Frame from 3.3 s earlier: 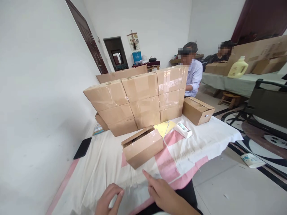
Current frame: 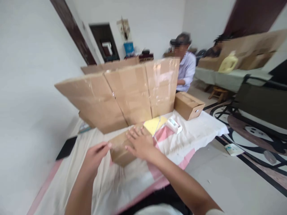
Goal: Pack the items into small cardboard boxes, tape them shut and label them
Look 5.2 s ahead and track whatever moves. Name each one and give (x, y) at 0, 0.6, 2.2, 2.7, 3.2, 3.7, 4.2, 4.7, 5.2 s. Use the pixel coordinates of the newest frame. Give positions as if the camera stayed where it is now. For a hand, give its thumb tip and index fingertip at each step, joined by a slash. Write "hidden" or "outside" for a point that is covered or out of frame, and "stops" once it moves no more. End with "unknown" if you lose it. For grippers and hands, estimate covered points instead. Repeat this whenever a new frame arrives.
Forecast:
strip of clear tape: (113, 145) (117, 144) hidden hidden hidden (113, 148) (115, 148) (116, 147) (118, 150)
left hand: (112, 145)/(110, 149) (116, 147)/(116, 148) unknown

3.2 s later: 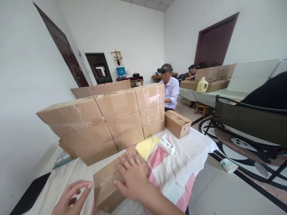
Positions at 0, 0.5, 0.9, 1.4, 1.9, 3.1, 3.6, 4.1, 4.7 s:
small brown cardboard box with top seam: (116, 181) (119, 175) (120, 174) (121, 173) (118, 181) (118, 180) (115, 180) (110, 177) (107, 173)
strip of clear tape: hidden (100, 185) (102, 184) (103, 184) (105, 187) hidden hidden hidden (104, 175)
right hand: (114, 182)/(116, 164) (114, 180)/(116, 163) (115, 179)/(116, 163) (115, 179)/(116, 163) (114, 182)/(116, 165) (114, 183)/(115, 166) (112, 187)/(109, 179) (100, 207)/(100, 211) (106, 176)/(104, 178)

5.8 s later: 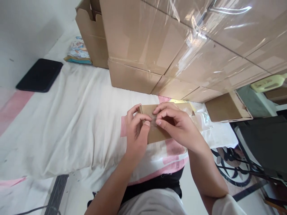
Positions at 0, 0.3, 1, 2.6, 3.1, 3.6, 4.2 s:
small brown cardboard box with top seam: (164, 122) (164, 122) (166, 123) (274, 170) hidden hidden hidden
small brown cardboard box with tabbed flaps: (93, 35) (93, 35) (93, 35) (93, 35) (93, 35) (93, 35) (88, 7)
blue patterned packet: (78, 51) (78, 51) (78, 51) (78, 51) (78, 51) (77, 40) (83, 32)
left hand: (147, 121)/(151, 122) (152, 125)/(151, 117) (150, 127)/(147, 111) unknown
right hand: (156, 119)/(157, 123) (154, 120)/(155, 122) (152, 116)/(165, 118) (273, 183)/outside unknown

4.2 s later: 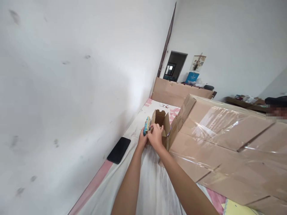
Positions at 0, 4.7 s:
small brown cardboard box with tabbed flaps: (161, 127) outside
left hand: (149, 129)/(147, 126) outside
right hand: (151, 131)/(149, 129) outside

